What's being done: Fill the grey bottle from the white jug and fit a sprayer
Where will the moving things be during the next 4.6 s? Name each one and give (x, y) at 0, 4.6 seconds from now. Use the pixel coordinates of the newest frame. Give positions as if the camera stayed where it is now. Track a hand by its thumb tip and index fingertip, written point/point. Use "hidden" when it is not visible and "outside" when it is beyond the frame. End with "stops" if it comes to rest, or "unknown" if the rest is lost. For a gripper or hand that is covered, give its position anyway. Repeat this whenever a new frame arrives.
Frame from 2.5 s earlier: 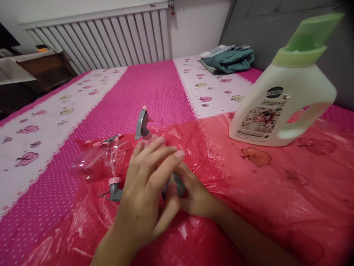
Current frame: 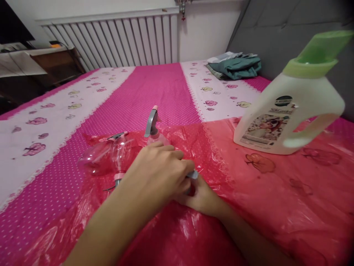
left hand: (180, 173)/(183, 179) (185, 178)/(194, 160)

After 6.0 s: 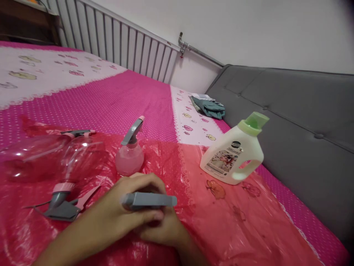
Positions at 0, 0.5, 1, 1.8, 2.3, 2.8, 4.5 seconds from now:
grey sprayer head with green trigger: (150, 201) (160, 212) (158, 218) (156, 210) (153, 215) (151, 202) (159, 211)
left hand: (162, 209)/(165, 201) (149, 213)/(164, 191) (138, 233)/(152, 199) (141, 215)/(151, 189) (149, 211)/(153, 186) (159, 200)/(160, 185) (151, 206)/(163, 187)

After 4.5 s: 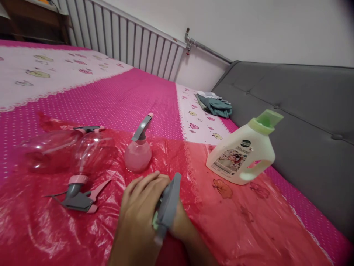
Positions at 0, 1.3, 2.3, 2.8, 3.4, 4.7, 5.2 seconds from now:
grey sprayer head with green trigger: (168, 206) (164, 199) (161, 198) (159, 194) (160, 193) (154, 185) (158, 196)
left hand: (161, 200)/(172, 183) (167, 194)/(174, 183) (180, 200)/(177, 200) (180, 198)/(175, 202) (180, 198)/(176, 199) (131, 191)/(151, 171) unknown

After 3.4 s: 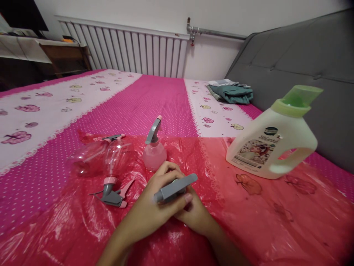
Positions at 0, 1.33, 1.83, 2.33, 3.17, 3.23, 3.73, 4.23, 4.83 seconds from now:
grey sprayer head with green trigger: (175, 188) (169, 181) (176, 191) (172, 190) (166, 181) (168, 180) (168, 188) (161, 167) (159, 151)
left hand: (194, 193)/(191, 194) (150, 187)/(164, 169) unknown
right hand: (164, 205)/(160, 189) (164, 208)/(164, 179) (164, 208)/(165, 187) (164, 207)/(165, 188) (162, 209)/(166, 177) (163, 208)/(166, 177) (161, 212)/(165, 177) (161, 213)/(167, 176) (161, 213)/(168, 175)

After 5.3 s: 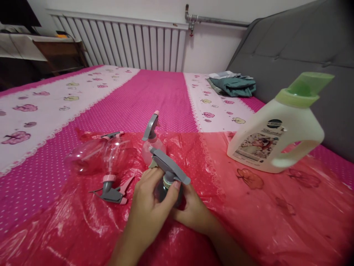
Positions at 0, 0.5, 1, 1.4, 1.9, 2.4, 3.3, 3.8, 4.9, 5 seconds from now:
grey sprayer head with green trigger: (169, 167) (170, 174) (169, 176) (163, 169) (166, 161) (169, 163) (167, 161) stops
red plastic sheet: (190, 205) (190, 205) (190, 205) (190, 205) (190, 205) (190, 205) (190, 205) (191, 200) (183, 192) (183, 193)
left hand: (176, 179)/(175, 187) (177, 184)/(178, 184) (176, 186)/(179, 177) (172, 181)/(173, 175) (174, 175)/(175, 172) (175, 176)/(176, 176) (174, 174)/(174, 170) (175, 172)/(174, 169) (174, 172)/(176, 171) (175, 173)/(176, 172)
right hand: (159, 209)/(162, 176) (161, 207)/(162, 175) (159, 208)/(163, 175) (155, 204)/(163, 171) (172, 220)/(178, 180) outside/(211, 233) outside outside (243, 206)/(247, 186) (248, 203)/(251, 187)

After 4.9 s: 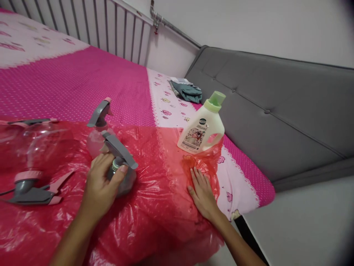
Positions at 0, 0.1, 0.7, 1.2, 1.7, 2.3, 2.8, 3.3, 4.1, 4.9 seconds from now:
grey translucent bottle: (123, 180) (121, 180) (122, 179) (119, 182) (118, 180) (115, 181) (113, 186) (116, 181) (116, 182) (113, 186)
grey sprayer head with green trigger: (119, 151) (117, 152) (120, 151) (119, 153) (119, 158) (116, 162) (112, 162) (123, 158) (122, 158) (117, 165)
red plastic sheet: (138, 191) (138, 192) (146, 192) (144, 201) stops
left hand: (124, 163)/(127, 163) (124, 164)/(126, 164) (126, 165)/(125, 169) (124, 165)/(127, 163) (123, 165)/(129, 166) (121, 171)/(123, 158) (126, 178)/(124, 169) (132, 174)/(128, 166) (132, 177)/(120, 162) (126, 173)/(128, 165)
right hand: (184, 187)/(188, 172) (187, 184)/(191, 172) (285, 173)/(274, 170) (181, 88)/(186, 79) (139, 119)/(135, 115) (122, 162)/(97, 124) (118, 168)/(86, 142) (111, 177)/(95, 136) (119, 160)/(116, 158) (117, 161)/(104, 161)

